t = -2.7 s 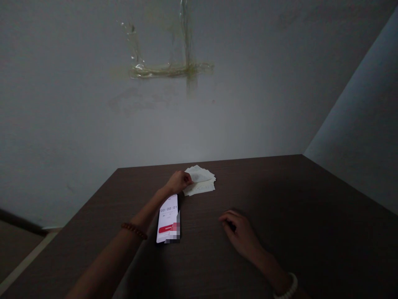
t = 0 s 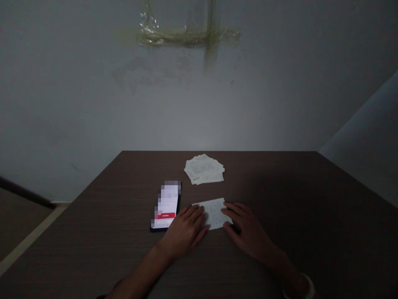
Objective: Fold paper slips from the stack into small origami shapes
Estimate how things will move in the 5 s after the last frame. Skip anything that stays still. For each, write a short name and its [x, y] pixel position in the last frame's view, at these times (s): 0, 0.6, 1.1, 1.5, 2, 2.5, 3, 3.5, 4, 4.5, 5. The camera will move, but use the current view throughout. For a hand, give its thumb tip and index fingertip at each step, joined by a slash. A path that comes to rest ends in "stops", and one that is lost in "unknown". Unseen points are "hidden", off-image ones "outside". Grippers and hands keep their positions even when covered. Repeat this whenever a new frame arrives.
single printed paper slip: [210, 214] [211, 219] [216, 224] [216, 222] stops
left hand: [206, 229]/[207, 218] [200, 221]/[201, 213] [201, 222]/[206, 211] [201, 221]/[202, 206] [219, 250]/[213, 223] [209, 237]/[213, 225] [206, 241]/[211, 227] [206, 233]/[211, 228] [209, 234]/[208, 219] [207, 225]/[208, 213] [207, 225]/[209, 213]
right hand: [228, 223]/[221, 211] [228, 229]/[221, 218] [230, 217]/[226, 202] [231, 215]/[229, 215] [229, 214]/[228, 214] [236, 222]/[227, 217] [233, 228]/[227, 224] [233, 228]/[228, 227] [231, 230]/[229, 228] [230, 224]/[228, 214] [229, 221]/[227, 204]

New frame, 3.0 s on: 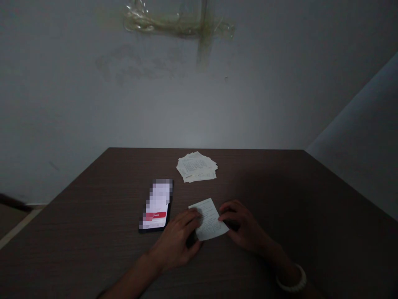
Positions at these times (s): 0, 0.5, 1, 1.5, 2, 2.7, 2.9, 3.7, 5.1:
single printed paper slip: [207, 220] [207, 216] [206, 216] [206, 217] [207, 219] [210, 215] [212, 216] [218, 232] [216, 238]
left hand: [197, 241]/[203, 226] [197, 233]/[203, 227] [200, 233]/[200, 218] [199, 224]/[199, 212] [198, 224]/[201, 212] [201, 221]/[201, 211] [203, 223]/[203, 215] [207, 223]/[206, 221] [206, 222]/[206, 224]
right hand: [225, 226]/[218, 222] [225, 226]/[219, 225] [223, 228]/[221, 227] [222, 222]/[220, 212] [221, 219]/[219, 202] [221, 215]/[226, 195] [220, 218]/[221, 197] [217, 221]/[220, 207] [220, 218]/[222, 218]

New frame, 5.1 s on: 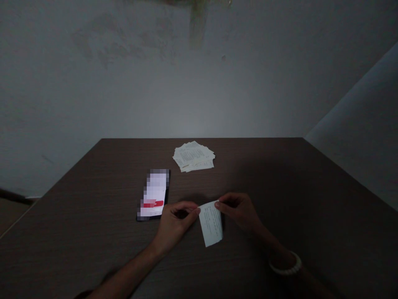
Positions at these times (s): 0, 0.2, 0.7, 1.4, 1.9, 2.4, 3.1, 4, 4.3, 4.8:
single printed paper slip: [211, 223] [211, 225] [211, 222] [210, 223] [211, 223] [210, 224] [210, 223] [209, 218] [208, 216] [209, 213]

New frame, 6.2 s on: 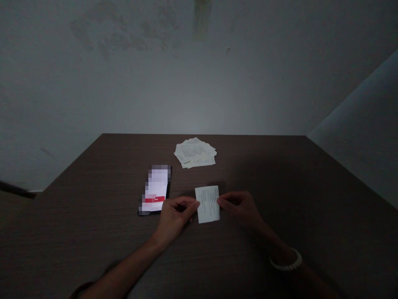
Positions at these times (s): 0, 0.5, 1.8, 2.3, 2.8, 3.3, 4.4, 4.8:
single printed paper slip: [208, 204] [209, 200] [206, 197] [205, 192] [203, 198] [201, 199] [205, 192] [206, 192]
left hand: [201, 203]/[200, 208] [203, 205]/[203, 209] [200, 201]/[198, 206] [200, 203]/[199, 206] [197, 206]/[197, 206] [192, 209]/[197, 207] [200, 223]/[206, 209] [199, 223]/[206, 209]
right hand: [217, 201]/[217, 202] [218, 197]/[218, 199] [216, 202]/[216, 205] [214, 202]/[214, 203] [220, 199]/[219, 195] [219, 210]/[208, 206] [218, 209]/[210, 202] [222, 214]/[204, 206]

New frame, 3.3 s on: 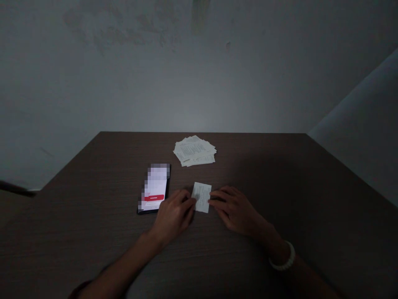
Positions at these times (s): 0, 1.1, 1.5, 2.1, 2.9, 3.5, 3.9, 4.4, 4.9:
single printed paper slip: [201, 198] [205, 191] [205, 190] [205, 190] [205, 190] [205, 191] [208, 202] [203, 209] [205, 207]
left hand: [192, 207]/[196, 206] [199, 221]/[205, 208] [199, 222]/[206, 208] [199, 221]/[206, 208] [199, 221]/[205, 209] [199, 221]/[205, 208] [197, 215]/[201, 210] [193, 205]/[196, 206] [200, 224]/[203, 212]
right hand: [219, 208]/[208, 204] [217, 207]/[209, 200] [221, 212]/[203, 204] [218, 211]/[204, 204] [226, 198]/[216, 193] [228, 193]/[223, 185] [221, 203]/[214, 198] [218, 220]/[210, 216] [220, 216]/[211, 213]

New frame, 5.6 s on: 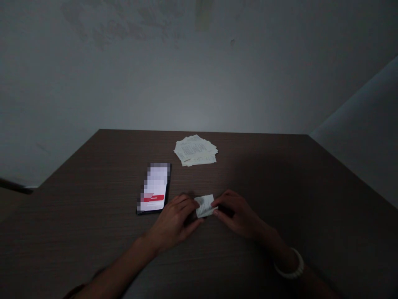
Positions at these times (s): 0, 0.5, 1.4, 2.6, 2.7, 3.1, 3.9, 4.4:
left hand: [201, 219]/[201, 209] [200, 209]/[203, 203] [203, 218]/[202, 203] [200, 212]/[200, 199] [202, 211]/[203, 201] [202, 208]/[205, 202] [203, 212]/[205, 202] [204, 212]/[204, 199]
right hand: [216, 212]/[212, 206] [215, 205]/[215, 187] [215, 204]/[211, 191] [218, 210]/[219, 211] [217, 209]/[219, 210] [217, 208]/[214, 197] [215, 210]/[214, 199] [216, 204]/[219, 204]

